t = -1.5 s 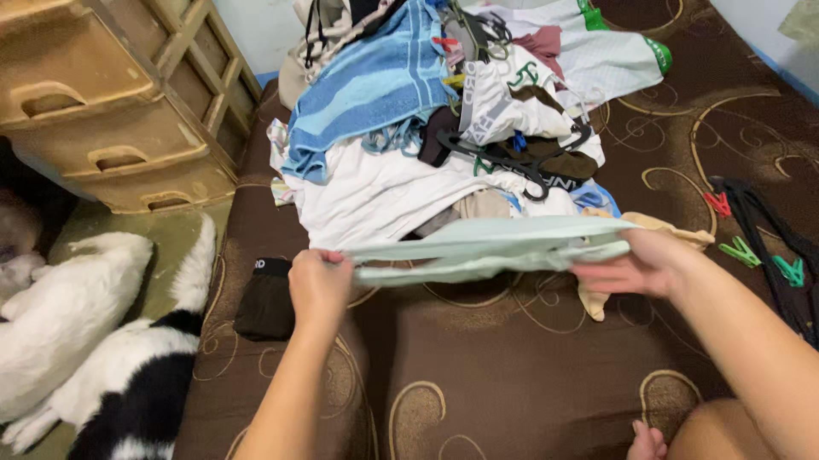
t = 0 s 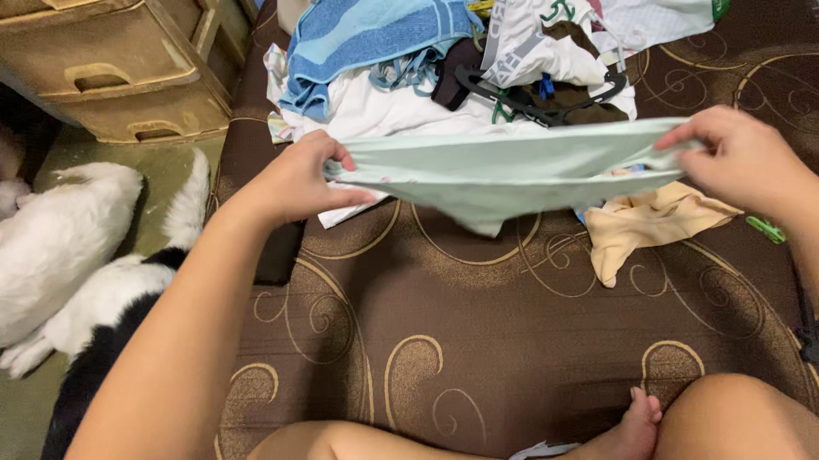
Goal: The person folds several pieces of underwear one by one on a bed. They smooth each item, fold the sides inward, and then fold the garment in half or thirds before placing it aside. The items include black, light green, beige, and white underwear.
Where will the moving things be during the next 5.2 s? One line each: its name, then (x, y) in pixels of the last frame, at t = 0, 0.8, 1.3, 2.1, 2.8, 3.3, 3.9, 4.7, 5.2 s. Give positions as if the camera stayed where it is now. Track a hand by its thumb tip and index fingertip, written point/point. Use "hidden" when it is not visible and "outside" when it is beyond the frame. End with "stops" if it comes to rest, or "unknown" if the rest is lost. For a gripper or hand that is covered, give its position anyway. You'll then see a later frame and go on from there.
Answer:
light green floral underwear: (499, 176) (472, 173) (499, 196) (481, 249) (480, 270) (476, 287) (466, 267) (468, 257) (470, 254)
left hand: (359, 193)/(341, 170) (279, 124)/(302, 119) (318, 174)/(310, 170) (354, 186)/(347, 167) (454, 354)/(459, 342) (399, 217)/(395, 212) (423, 281)/(428, 279) (450, 235)/(438, 226) (451, 271)/(444, 242)
right hand: (680, 165)/(665, 150) (682, 184)/(684, 178) (704, 171)/(707, 167) (620, 204)/(625, 184) (491, 356)/(483, 342) (562, 245)/(574, 246) (507, 309)/(503, 287) (486, 237)/(492, 235) (502, 263)/(513, 245)

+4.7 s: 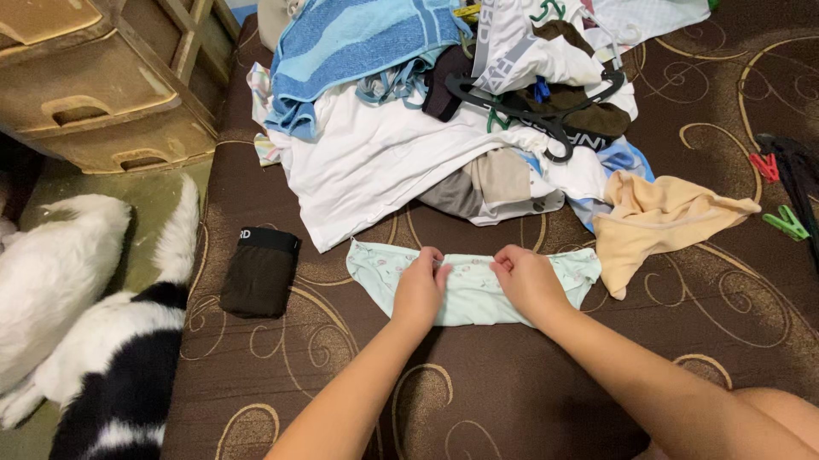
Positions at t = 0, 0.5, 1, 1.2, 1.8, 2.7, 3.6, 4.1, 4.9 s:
light green floral underwear: (473, 289) (476, 287) (470, 290) (473, 291) (493, 291) (498, 291) (490, 285) (477, 289) (476, 301)
left hand: (453, 267)/(439, 257) (456, 308)/(447, 276) (372, 259)/(359, 258) (379, 255)/(370, 252) (426, 274)/(413, 242) (479, 295)/(473, 261) (471, 310)/(463, 269) (454, 301)/(447, 254) (456, 270)/(447, 265)
right hand: (492, 266)/(499, 263) (511, 295)/(522, 274) (525, 294)/(523, 266) (478, 327)/(466, 292) (481, 276)/(496, 257) (552, 250)/(571, 250) (503, 272)/(503, 227) (507, 298)/(494, 271) (479, 276)/(480, 263)

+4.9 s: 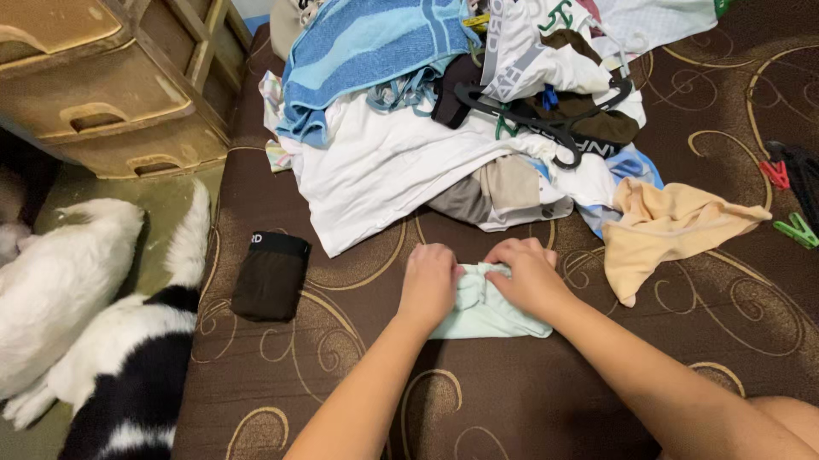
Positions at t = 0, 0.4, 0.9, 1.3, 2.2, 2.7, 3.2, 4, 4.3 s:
light green floral underwear: (484, 302) (467, 291) (481, 291) (494, 313) (549, 299) (548, 299) (504, 287) (320, 287) (345, 316)
beige underwear: (669, 226) (669, 226) (669, 226) (669, 226) (669, 226) (669, 226) (669, 226) (669, 226) (690, 233)
left hand: (463, 270)/(455, 266) (447, 257)/(438, 257) (471, 290)/(464, 251) (454, 296)/(436, 287) (525, 303)/(517, 269) (533, 309)/(525, 261) (486, 257)/(468, 247) (352, 278)/(340, 253) (407, 269)/(392, 237)
right hand: (487, 277)/(488, 264) (495, 293)/(494, 265) (482, 313)/(482, 266) (506, 320)/(499, 290) (538, 279)/(551, 267) (529, 299)/(540, 257) (522, 271)/(530, 254) (486, 279)/(479, 265) (649, 259)/(667, 237)

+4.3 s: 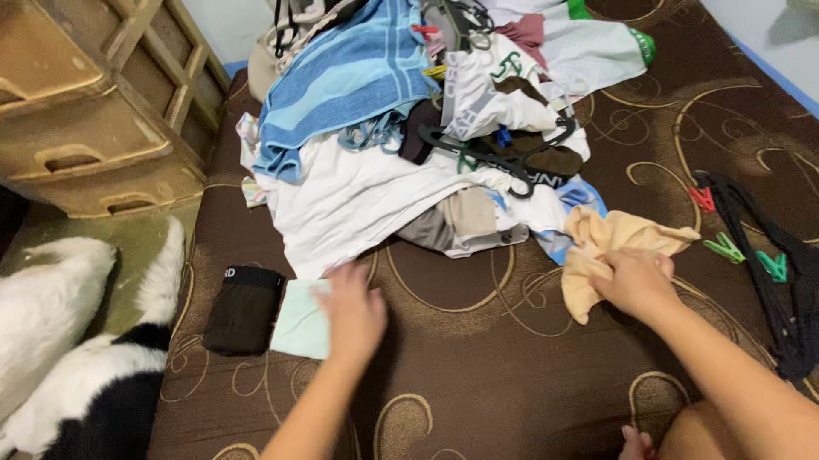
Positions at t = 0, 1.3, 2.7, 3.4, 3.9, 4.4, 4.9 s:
beige underwear: (621, 250) (424, 274) (481, 256) (504, 221) (485, 203) (501, 237) (481, 198)
left hand: (376, 294)/(361, 265) (438, 234)/(434, 216) (336, 224)/(342, 207) (344, 204)/(352, 202) (337, 188)/(345, 187) (339, 204)/(343, 196) (329, 177)/(344, 180)
right hand: (589, 275)/(603, 255) (469, 296)/(480, 240) (567, 200)/(560, 196) (646, 163)/(621, 156) (641, 175)/(620, 175) (642, 221)/(621, 215) (640, 176)/(651, 178)

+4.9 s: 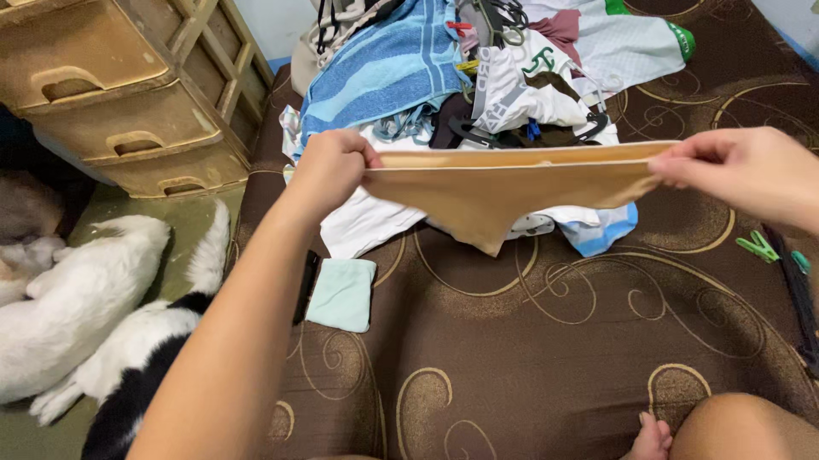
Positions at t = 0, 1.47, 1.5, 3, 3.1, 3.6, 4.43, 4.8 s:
beige underwear: (502, 188) (481, 327) (480, 328) (490, 337) (489, 337) (483, 332) stops
left hand: (359, 161)/(372, 165) (373, 373)/(375, 374) (372, 374)/(375, 377) (462, 237)/(457, 228) (460, 234)/(457, 225) (465, 226)/(456, 222) (399, 338)/(396, 326) (387, 349)/(385, 334)
right hand: (661, 170)/(673, 172) (597, 400)/(587, 406) (596, 401)/(588, 407) (481, 240)/(492, 232) (481, 245)/(490, 231) (506, 318)/(518, 301) (580, 358)/(582, 351) (588, 351)/(596, 344)

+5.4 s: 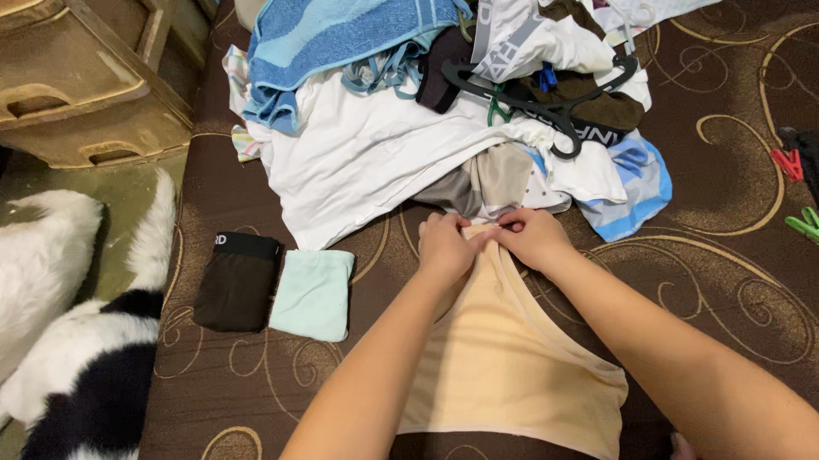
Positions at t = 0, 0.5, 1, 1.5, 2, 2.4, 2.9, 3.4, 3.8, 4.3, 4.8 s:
beige underwear: (502, 355) (500, 348) (486, 356) (486, 355) (490, 362) (486, 358) (450, 355) (452, 355) (452, 355) (459, 358) (481, 354)
left hand: (482, 238)/(462, 229) (468, 220)/(457, 210) (464, 364)/(463, 350) (437, 344)/(431, 301) (463, 344)/(475, 314) (516, 360)/(503, 315) (480, 351)/(479, 340) (514, 373)/(504, 319) (509, 395)/(500, 345) (398, 363)/(361, 334) (461, 356)/(434, 329)
right hand: (493, 236)/(507, 225) (501, 219)/(511, 205) (513, 361)/(506, 351) (508, 406)/(493, 389) (565, 355)/(575, 330) (561, 345)/(568, 352) (522, 334)/(510, 303) (522, 323)/(540, 313) (510, 332)/(521, 319) (481, 391)/(476, 320) (497, 376)/(491, 360)

